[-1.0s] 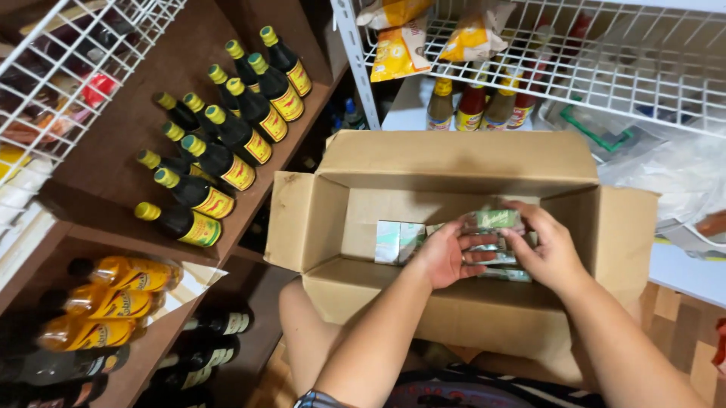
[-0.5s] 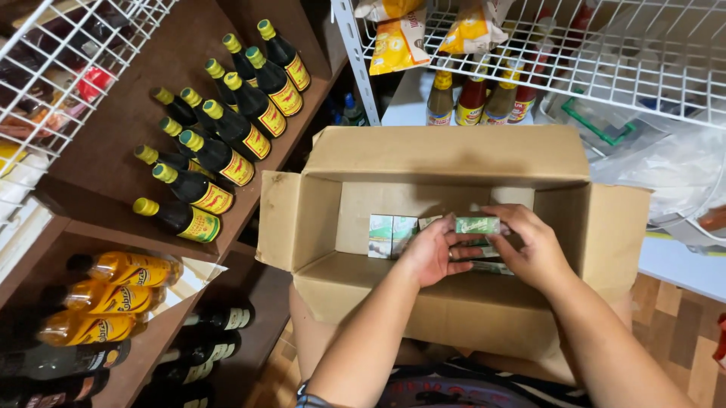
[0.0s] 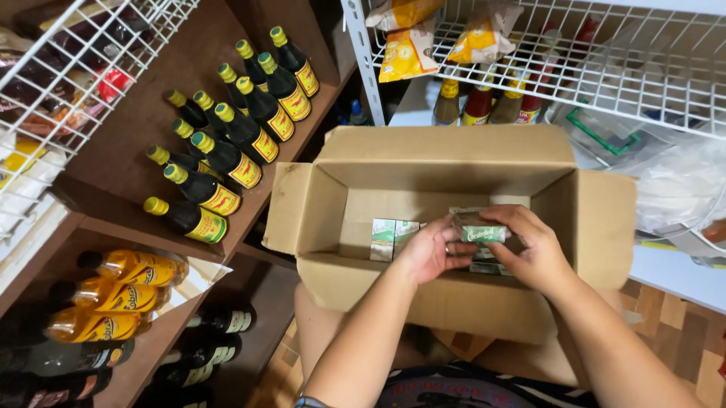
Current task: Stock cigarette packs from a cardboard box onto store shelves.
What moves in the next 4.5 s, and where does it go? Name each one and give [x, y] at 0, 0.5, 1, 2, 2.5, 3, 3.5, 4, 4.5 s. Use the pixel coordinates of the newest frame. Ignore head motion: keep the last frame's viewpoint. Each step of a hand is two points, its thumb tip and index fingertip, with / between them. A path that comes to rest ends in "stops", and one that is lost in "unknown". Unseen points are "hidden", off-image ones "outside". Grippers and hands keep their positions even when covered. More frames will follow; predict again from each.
green Chesterfield cigarette pack: [479, 228] [490, 192] outside outside outside outside outside outside outside
left hand: [447, 214]/[467, 222] [456, 174]/[475, 177] [538, 53]/[515, 6] [534, 77]/outside [531, 79]/outside [533, 79]/outside [532, 81]/outside [529, 83]/outside [522, 88]/outside
right hand: [493, 244]/[486, 214] [503, 224]/[504, 188] outside outside outside outside outside outside outside

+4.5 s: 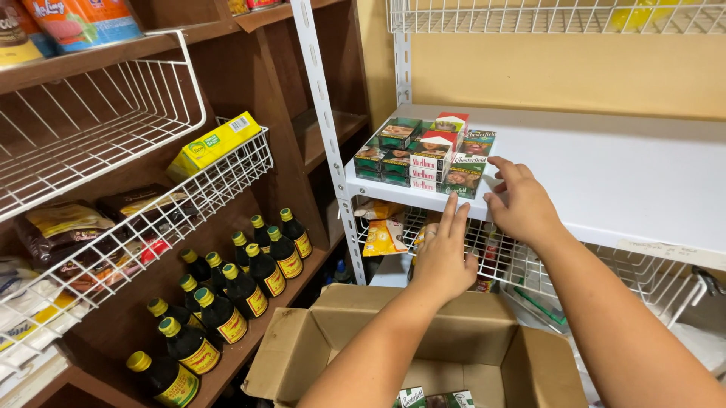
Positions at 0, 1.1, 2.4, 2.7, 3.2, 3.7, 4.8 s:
green Chesterfield cigarette pack: [449, 401] [445, 407] outside outside outside outside outside
left hand: [469, 260]/[463, 206] outside outside/[411, 402] outside/[409, 403] outside/[402, 396] outside/[403, 403] outside/[411, 404]
right hand: [488, 197]/[491, 159] outside outside/[412, 407] outside/[412, 404] outside/[420, 401] outside/[414, 400] [437, 404]/[433, 394]

